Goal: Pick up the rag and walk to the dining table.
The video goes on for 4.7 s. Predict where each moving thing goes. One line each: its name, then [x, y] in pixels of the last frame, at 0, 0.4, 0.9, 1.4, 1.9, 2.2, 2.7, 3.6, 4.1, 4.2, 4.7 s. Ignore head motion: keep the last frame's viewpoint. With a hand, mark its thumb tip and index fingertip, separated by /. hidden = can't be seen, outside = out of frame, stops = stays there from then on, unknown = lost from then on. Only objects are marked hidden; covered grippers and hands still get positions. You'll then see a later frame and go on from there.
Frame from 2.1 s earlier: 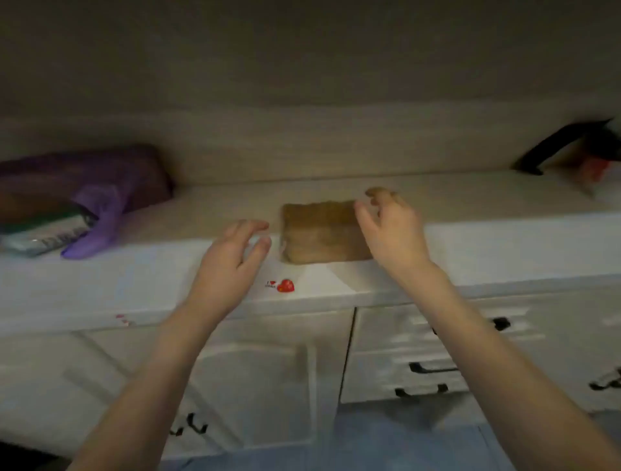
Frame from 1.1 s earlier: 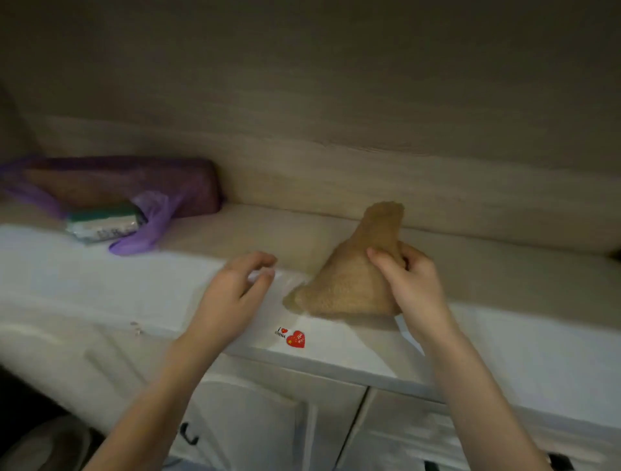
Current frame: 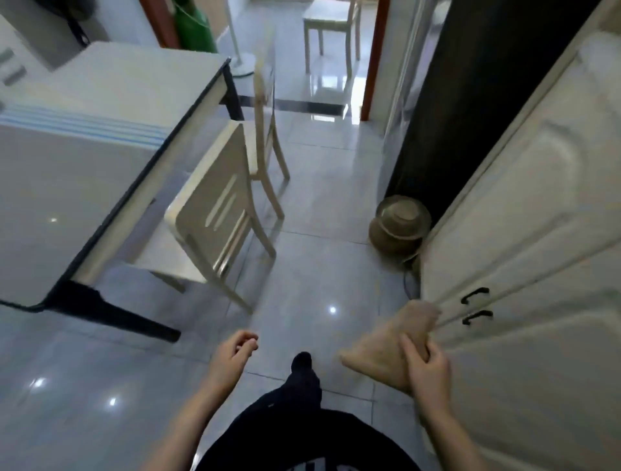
brown rag: [394, 346] [375, 273] [403, 182] [372, 99] [374, 53] [363, 25] outside outside outside outside [140, 5]
left hand: [258, 344]/[260, 347] [246, 272]/[250, 274] [293, 182]/[298, 183] [286, 126]/[291, 126] [310, 47]/[312, 51] [301, 40]/[304, 38] [275, 28]/[278, 28] [230, 5]/[232, 1] [213, 12]/[212, 11] [201, 10]/[202, 11] [173, 15]/[172, 14]
right hand: [401, 340]/[401, 342] [383, 265]/[385, 270] [407, 174]/[410, 182] [377, 94]/[376, 100] [379, 49]/[379, 53] [365, 21]/[365, 25] outside outside outside outside outside

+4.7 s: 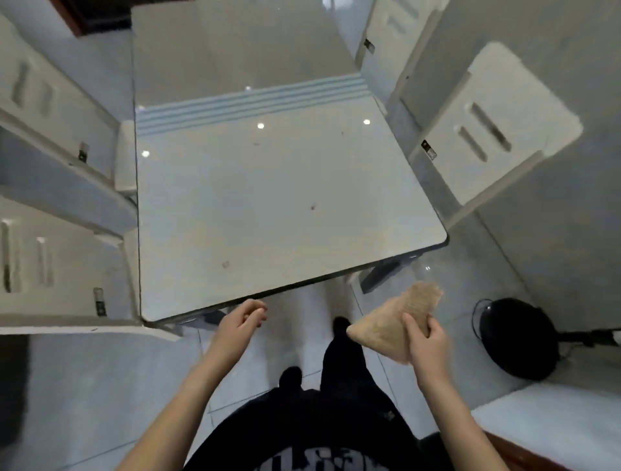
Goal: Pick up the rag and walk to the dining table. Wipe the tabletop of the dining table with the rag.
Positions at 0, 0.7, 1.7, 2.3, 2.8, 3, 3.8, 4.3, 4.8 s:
brown rag: [395, 321] [359, 189] [324, 199] [325, 149] [405, 184] [390, 151] [355, 114] [301, 154] [194, 151]
left hand: [262, 312]/[268, 314] [292, 218]/[293, 217] [283, 212]/[273, 199] [280, 213]/[272, 200] [282, 210]/[272, 200] [282, 210]/[271, 199] [283, 213]/[274, 196] stops
right hand: [405, 313]/[406, 312] [365, 185]/[369, 188] [310, 218]/[305, 199] [308, 155]/[310, 143] [386, 181]/[395, 172] [376, 148]/[382, 140] [335, 114]/[343, 105] [292, 168]/[284, 160] [182, 167]/[176, 156]

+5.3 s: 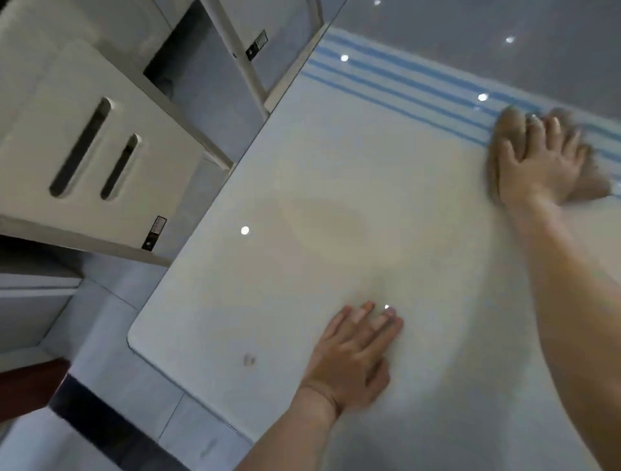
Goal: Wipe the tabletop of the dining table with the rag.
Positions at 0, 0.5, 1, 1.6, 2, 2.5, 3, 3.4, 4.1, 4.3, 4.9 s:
brown rag: [545, 158] [365, 219] [553, 376] [448, 443] [398, 322] [339, 411] [240, 342] [419, 386] [450, 444] [331, 366] [356, 376]
left hand: [382, 362]/[396, 319] [381, 361]/[395, 320] [382, 360]/[394, 318] [322, 337]/[339, 300] [216, 288]/[230, 256] [209, 284]/[226, 254] [208, 283]/[225, 254] [208, 284]/[224, 255] [204, 285]/[224, 257] stops
right hand: [503, 143]/[529, 123] [339, 249]/[337, 219] [502, 358]/[528, 327] [401, 431]/[423, 390] [359, 305]/[387, 279] [299, 416]/[320, 374] [201, 337]/[225, 307] [393, 349]/[437, 341] [426, 409]/[475, 410] [298, 337]/[337, 324] [318, 333]/[370, 324]

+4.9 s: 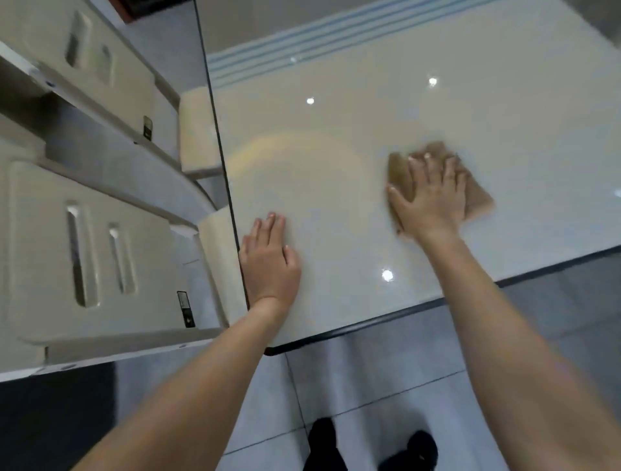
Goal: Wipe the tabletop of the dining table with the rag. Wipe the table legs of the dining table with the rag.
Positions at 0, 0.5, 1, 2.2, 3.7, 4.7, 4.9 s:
brown rag: [437, 188] [443, 221] [402, 302] [333, 344] [309, 347] [318, 348] [307, 347]
left hand: [284, 248]/[280, 218] [284, 248]/[279, 217] [290, 278]/[286, 249] [299, 341]/[295, 319] stops
right hand: [391, 186]/[410, 161] [402, 216]/[415, 188] [374, 296]/[367, 280] [339, 332]/[321, 331] [307, 345]/[308, 333] [305, 348]/[293, 337] [292, 347]/[275, 340]

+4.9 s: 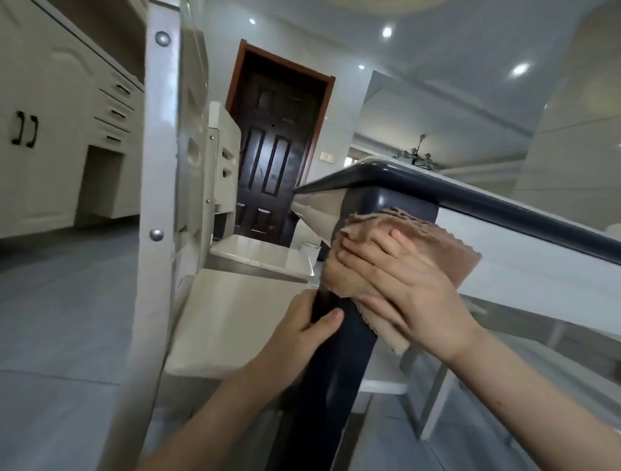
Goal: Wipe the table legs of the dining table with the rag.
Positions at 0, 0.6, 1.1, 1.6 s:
brown rag: [400, 264] [433, 281] [396, 316] [348, 358]
right hand: [357, 284]/[345, 247] [402, 302]/[385, 266] [367, 311]/[396, 271] [355, 334]/[367, 318]

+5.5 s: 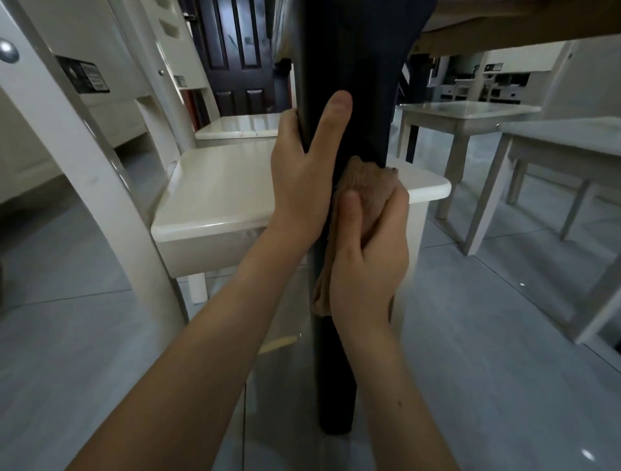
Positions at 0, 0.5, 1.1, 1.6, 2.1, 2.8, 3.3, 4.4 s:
brown rag: [354, 221] [407, 396] outside hidden hidden hidden hidden outside
left hand: [341, 103]/[336, 112] [308, 73]/[310, 79] outside unknown

